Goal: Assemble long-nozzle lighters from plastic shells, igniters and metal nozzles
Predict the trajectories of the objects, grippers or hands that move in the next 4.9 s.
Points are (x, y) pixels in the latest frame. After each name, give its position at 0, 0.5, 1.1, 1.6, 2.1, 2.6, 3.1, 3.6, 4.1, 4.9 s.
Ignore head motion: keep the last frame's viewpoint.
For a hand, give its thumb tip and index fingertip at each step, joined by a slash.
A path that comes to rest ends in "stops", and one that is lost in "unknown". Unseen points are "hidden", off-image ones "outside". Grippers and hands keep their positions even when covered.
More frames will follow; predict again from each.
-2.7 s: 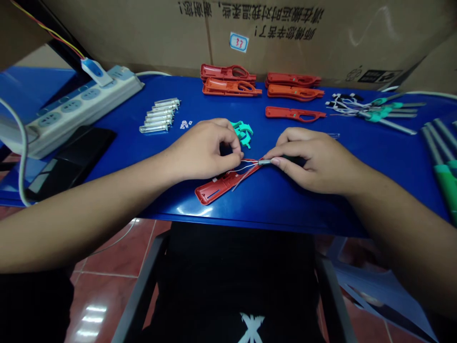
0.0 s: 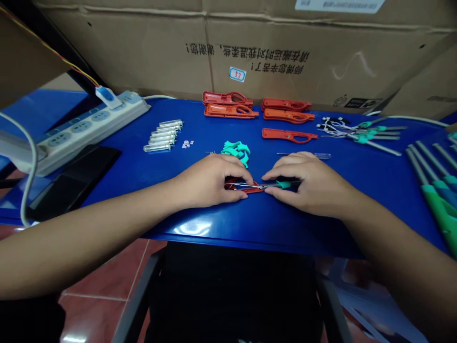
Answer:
left hand: (247, 196)/(255, 187) (236, 196)/(237, 194) (233, 197)/(233, 194) (229, 191)/(232, 190) (226, 191)/(234, 186) (229, 185)/(236, 193) (232, 189)/(234, 200) (227, 211)/(227, 197) (227, 182)/(230, 179) (224, 177)/(228, 180)

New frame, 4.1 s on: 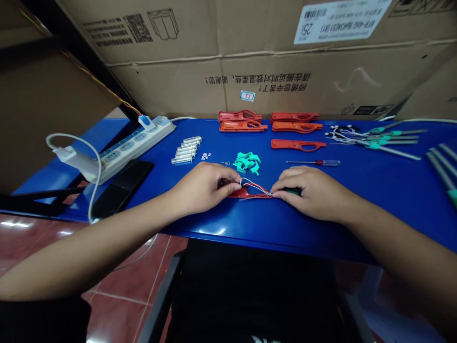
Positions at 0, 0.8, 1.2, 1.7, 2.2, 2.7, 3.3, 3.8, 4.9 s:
metal nozzle with green collar and wired igniter: (291, 192) (291, 193) (293, 193) (290, 192) (290, 190) (287, 188) (287, 187) (285, 188) (282, 189)
right hand: (274, 193)/(269, 195) (274, 193)/(268, 196) (275, 192)/(266, 190) (276, 191)/(252, 190) (279, 193)/(247, 193) stops

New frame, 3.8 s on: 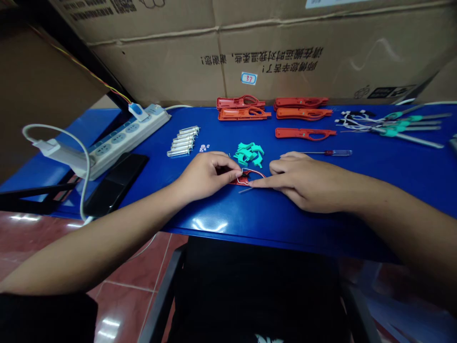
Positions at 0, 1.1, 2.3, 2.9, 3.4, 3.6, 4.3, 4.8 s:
metal nozzle with green collar and wired igniter: (291, 182) (288, 183) (286, 180) (283, 173) (286, 177) (286, 175) (288, 178) (289, 178)
left hand: (243, 173)/(242, 175) (238, 175)/(239, 176) (236, 176)/(239, 179) (238, 175)/(239, 179) (238, 178)/(241, 177) (239, 177)/(241, 179) (237, 177)/(243, 175) (235, 178)/(243, 175)
right hand: (280, 184)/(250, 188) (280, 185)/(250, 188) (250, 180)/(252, 185) (251, 175)/(255, 178) (246, 175)/(245, 175) (246, 175)/(245, 175) (248, 172)/(249, 175) (252, 175)/(252, 176)

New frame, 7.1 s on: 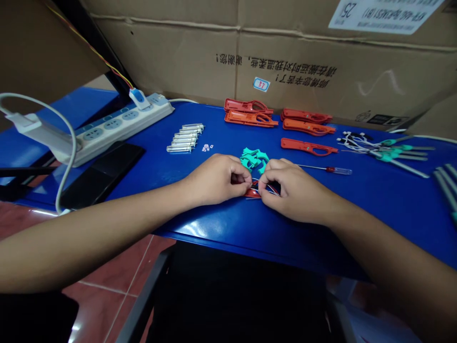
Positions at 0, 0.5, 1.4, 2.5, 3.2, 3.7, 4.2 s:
left hand: (247, 188)/(250, 191) (247, 188)/(250, 190) (248, 188)/(256, 198) (246, 187)/(253, 200) stops
right hand: (262, 192)/(262, 196) (266, 199)/(257, 200) (278, 200)/(268, 202) (273, 201)/(263, 202) (274, 200)/(277, 205) (279, 203)/(276, 204) (277, 201)/(274, 201)

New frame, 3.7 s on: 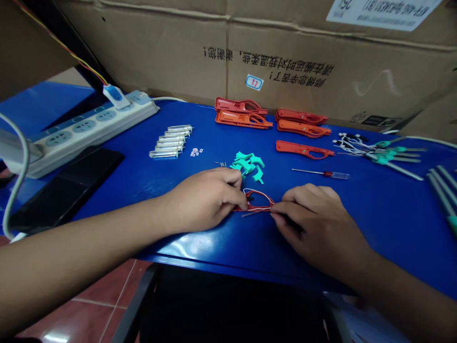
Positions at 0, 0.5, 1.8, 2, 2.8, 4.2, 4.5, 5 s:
left hand: (235, 199)/(247, 213) (238, 207)/(250, 215) (247, 218)/(250, 216) (246, 220)/(247, 203) (244, 218)/(249, 208) (243, 218)/(252, 213) (244, 218)/(252, 215) (247, 220)/(253, 213)
right hand: (277, 214)/(273, 214) (274, 212)/(271, 212) (262, 195)/(256, 199) (259, 194)/(250, 191) (257, 215)/(248, 212) (273, 218)/(267, 219) (277, 211)/(275, 218) (277, 219)/(273, 220)

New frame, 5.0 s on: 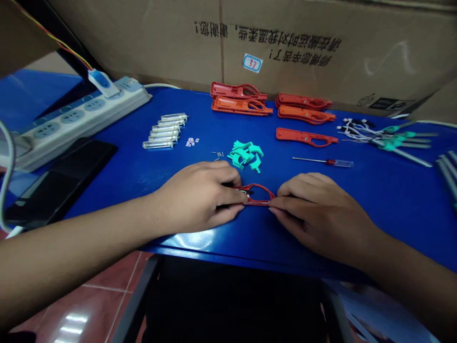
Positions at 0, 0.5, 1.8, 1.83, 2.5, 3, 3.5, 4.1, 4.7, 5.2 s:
metal nozzle with green collar and wired igniter: (294, 201) (295, 200) (293, 203) (293, 203) (304, 204) (302, 201) (302, 202) (297, 201) (290, 202) (288, 202)
left hand: (244, 210)/(251, 203) (250, 202)/(249, 204) (241, 209)/(232, 214) (242, 209)/(234, 212) (243, 207)/(247, 208) (244, 206)/(252, 207) (244, 208)/(253, 209) (243, 209)/(251, 207) (235, 208)/(242, 211) (235, 211)/(241, 214)
right hand: (275, 209)/(271, 210) (271, 206)/(268, 206) (270, 211)/(253, 210) (270, 211)/(253, 210) (286, 208)/(274, 203) (285, 200)/(270, 203) (282, 198)/(269, 200) (279, 200)/(267, 200) (271, 206)/(265, 207) (272, 205)/(264, 207)

